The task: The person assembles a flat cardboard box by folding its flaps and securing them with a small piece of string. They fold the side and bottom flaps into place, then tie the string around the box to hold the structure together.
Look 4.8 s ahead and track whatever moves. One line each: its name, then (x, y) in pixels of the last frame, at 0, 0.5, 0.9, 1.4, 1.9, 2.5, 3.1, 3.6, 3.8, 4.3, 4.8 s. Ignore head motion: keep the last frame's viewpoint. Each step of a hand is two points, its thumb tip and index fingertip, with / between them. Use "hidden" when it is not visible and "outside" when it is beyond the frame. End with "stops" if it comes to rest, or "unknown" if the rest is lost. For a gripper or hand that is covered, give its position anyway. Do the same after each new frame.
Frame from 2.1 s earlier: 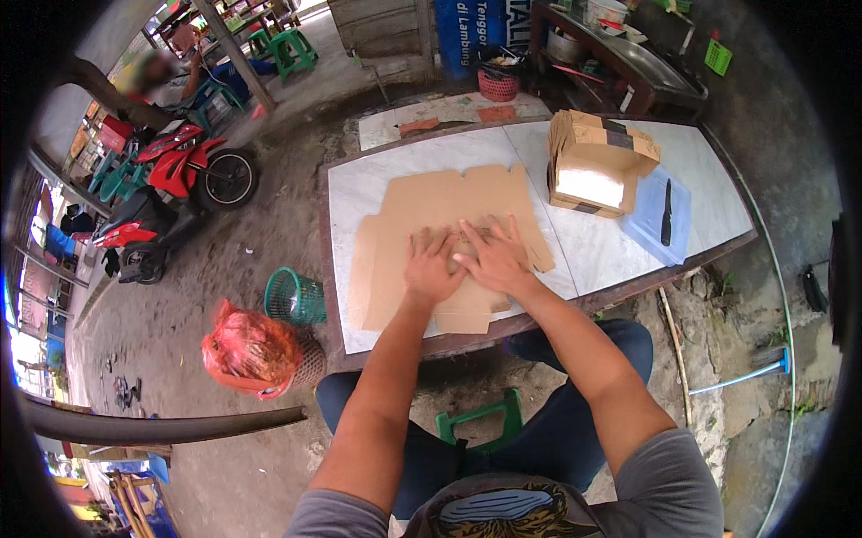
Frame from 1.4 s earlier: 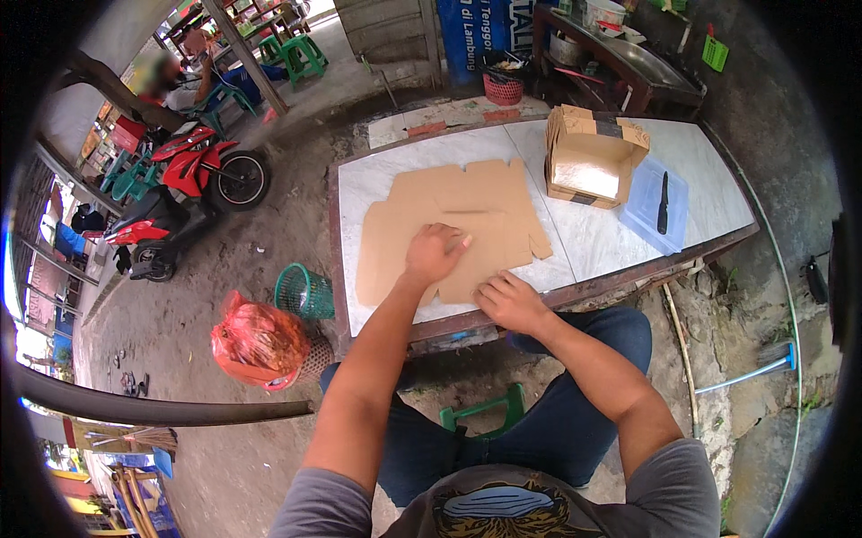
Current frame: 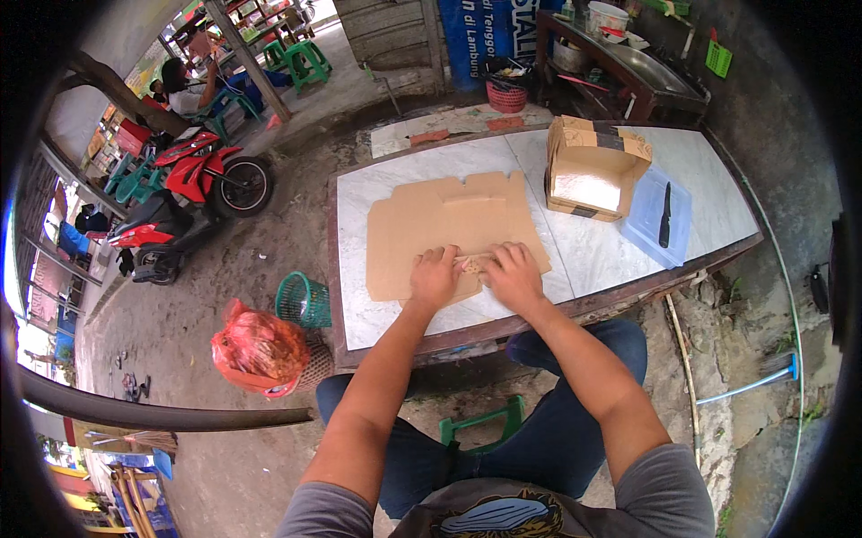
brown cardboard box blank: (461, 238) (461, 245) (460, 244) (448, 248) stops
stack of flat cardboard blanks: (454, 206) (454, 206) (454, 206) (432, 209) (422, 206) (430, 205) stops
left hand: (465, 262)/(455, 258) (477, 288)/(470, 269) (483, 290)/(470, 273) (485, 292)/(471, 274) (429, 250)/(409, 230) (434, 248)/(410, 229) (433, 248)/(411, 225) (433, 253)/(411, 230) (433, 251)/(412, 228) stops
right hand: (484, 276)/(488, 263) (487, 290)/(491, 269) (494, 286)/(503, 264) (491, 275)/(496, 262) (441, 239)/(442, 227) (418, 225)/(414, 213) (428, 238)/(423, 227) (419, 232)/(420, 221) (422, 231)/(423, 219) (439, 218)/(438, 197) (445, 257)/(444, 238)

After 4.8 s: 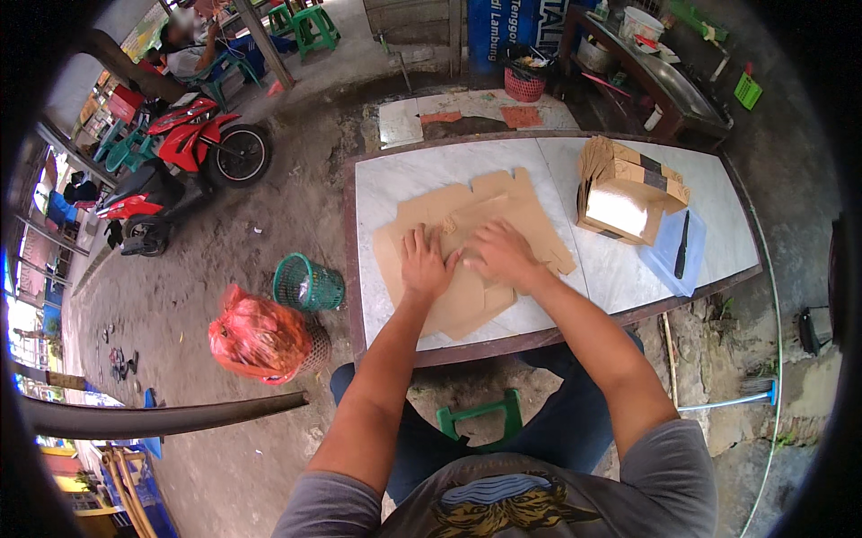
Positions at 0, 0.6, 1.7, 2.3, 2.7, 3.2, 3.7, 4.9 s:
left hand: (456, 249)/(437, 226) (455, 270)/(446, 245) (456, 270)/(446, 245) (465, 283)/(448, 246) stops
right hand: (471, 262)/(470, 242) (486, 312)/(474, 290) (468, 282)/(477, 271) (470, 287)/(480, 271) (469, 302)/(474, 287) (472, 292)/(476, 281) (516, 290)/(521, 272) (439, 236)/(435, 212)

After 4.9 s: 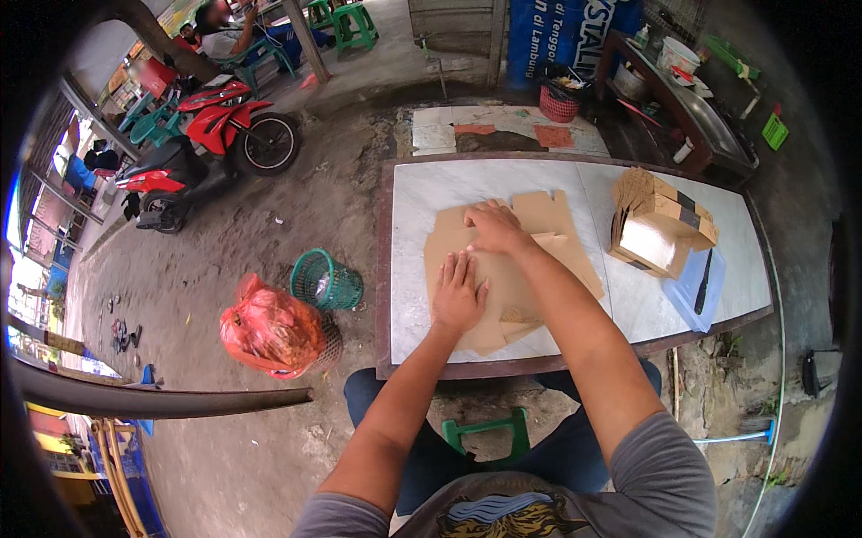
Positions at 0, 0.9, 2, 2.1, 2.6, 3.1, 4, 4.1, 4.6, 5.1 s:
left hand: (486, 284)/(473, 258) (477, 279)/(437, 242) (484, 281)/(440, 235) unknown
right hand: (473, 249)/(472, 225) (457, 246)/(455, 232) (451, 237)/(453, 232) (451, 239)/(454, 234) (470, 245)/(468, 237) (478, 281)/(475, 259) (478, 279)/(475, 254) (483, 279)/(480, 255) (489, 276)/(491, 255) (487, 239)/(491, 227)

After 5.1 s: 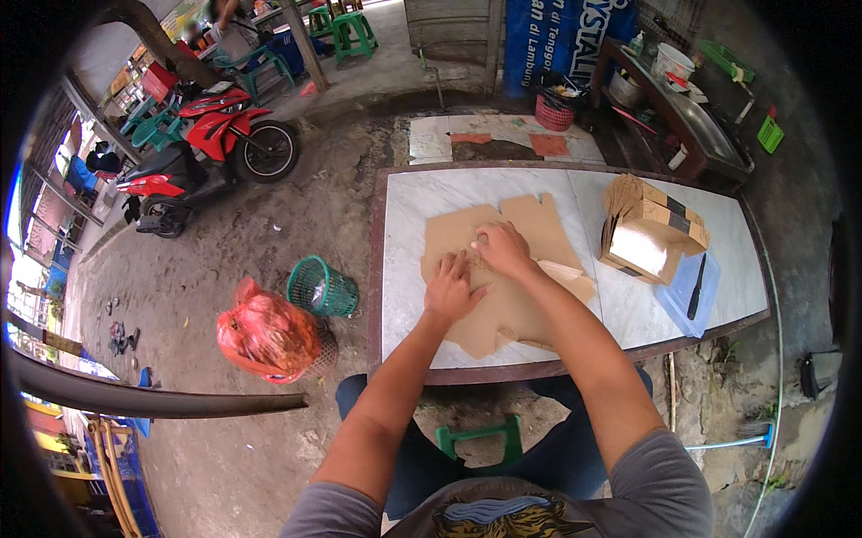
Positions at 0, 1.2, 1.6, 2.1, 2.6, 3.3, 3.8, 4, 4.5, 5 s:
brown cardboard box blank: (501, 296) (503, 295) (509, 294) (506, 296) (506, 294) (507, 290) (504, 289) (506, 291) (510, 287) (506, 321)
left hand: (488, 289)/(467, 261) (486, 289)/(460, 250) (489, 289)/(457, 248) (468, 301)/(465, 289) (464, 316)/(460, 310) (470, 318)/(451, 281) (469, 317)/(452, 276) (469, 318)/(453, 277) (461, 297)/(426, 272) (450, 280)/(432, 290)
right hand: (477, 247)/(481, 235) (468, 261)/(469, 245) (463, 253)/(464, 242) (475, 346)/(484, 326) (486, 325)/(490, 321) (482, 322)/(504, 295) (491, 323)/(503, 291) (491, 325)/(502, 293) (486, 313)/(505, 284) (475, 305)/(498, 294)

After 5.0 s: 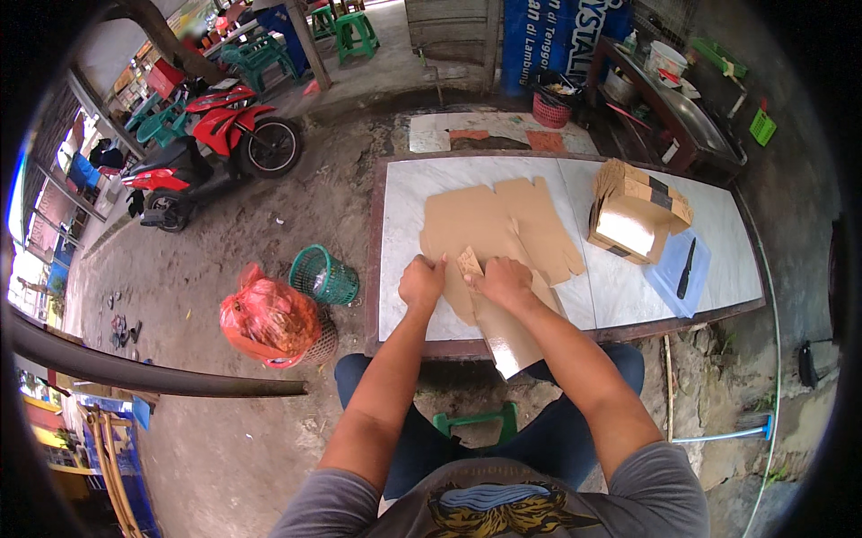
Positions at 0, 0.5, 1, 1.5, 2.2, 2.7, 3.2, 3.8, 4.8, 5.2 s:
brown cardboard box blank: (501, 299) (507, 293) (448, 269) (452, 264) (453, 264) (450, 264) (454, 264) (462, 277) (481, 287) (486, 285)
left hand: (448, 259)/(430, 269) (447, 239)/(440, 243) (482, 243)/(480, 231) (505, 275)/(507, 254) (512, 284)/(509, 253) (511, 283)/(508, 252) (511, 282)/(510, 252) (492, 229)/(480, 227) (445, 240)/(440, 232) (459, 237)/(458, 216)
right hand: (471, 282)/(493, 273) (460, 248)/(452, 233) (506, 227)/(511, 226) (522, 253)/(525, 244) (528, 257)/(528, 255) (536, 249)/(539, 256) (529, 252)/(535, 251) (519, 295)/(533, 297) (534, 251)/(535, 244) (532, 247)/(538, 226)

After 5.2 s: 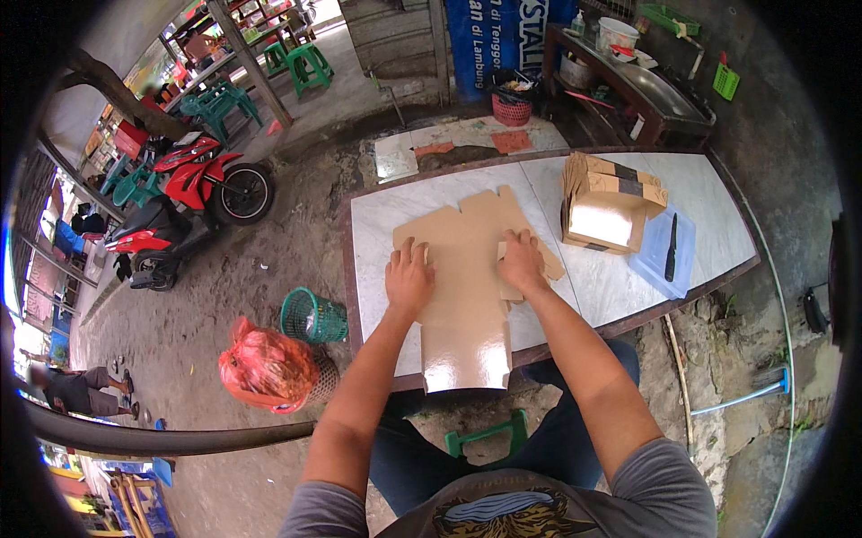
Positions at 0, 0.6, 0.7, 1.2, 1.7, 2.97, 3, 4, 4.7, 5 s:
brown cardboard box blank: (465, 307) (464, 309) (461, 308) (465, 315) (469, 321) (482, 330) stops
left hand: (429, 264)/(424, 244) (439, 261)/(431, 240) (440, 258)/(432, 240) (426, 264)/(433, 245) (428, 269)/(431, 261) (469, 307)/(453, 279) (469, 306)/(455, 278) (465, 303)/(458, 280) stops
right hand: (505, 259)/(508, 236) (487, 266)/(489, 241) (487, 266)/(488, 241) (490, 261)/(486, 252) (488, 268)/(491, 263) (514, 269)/(504, 260) (516, 270)/(506, 260) (465, 290)/(478, 269) (466, 278)/(477, 267) (475, 275)/(485, 268)

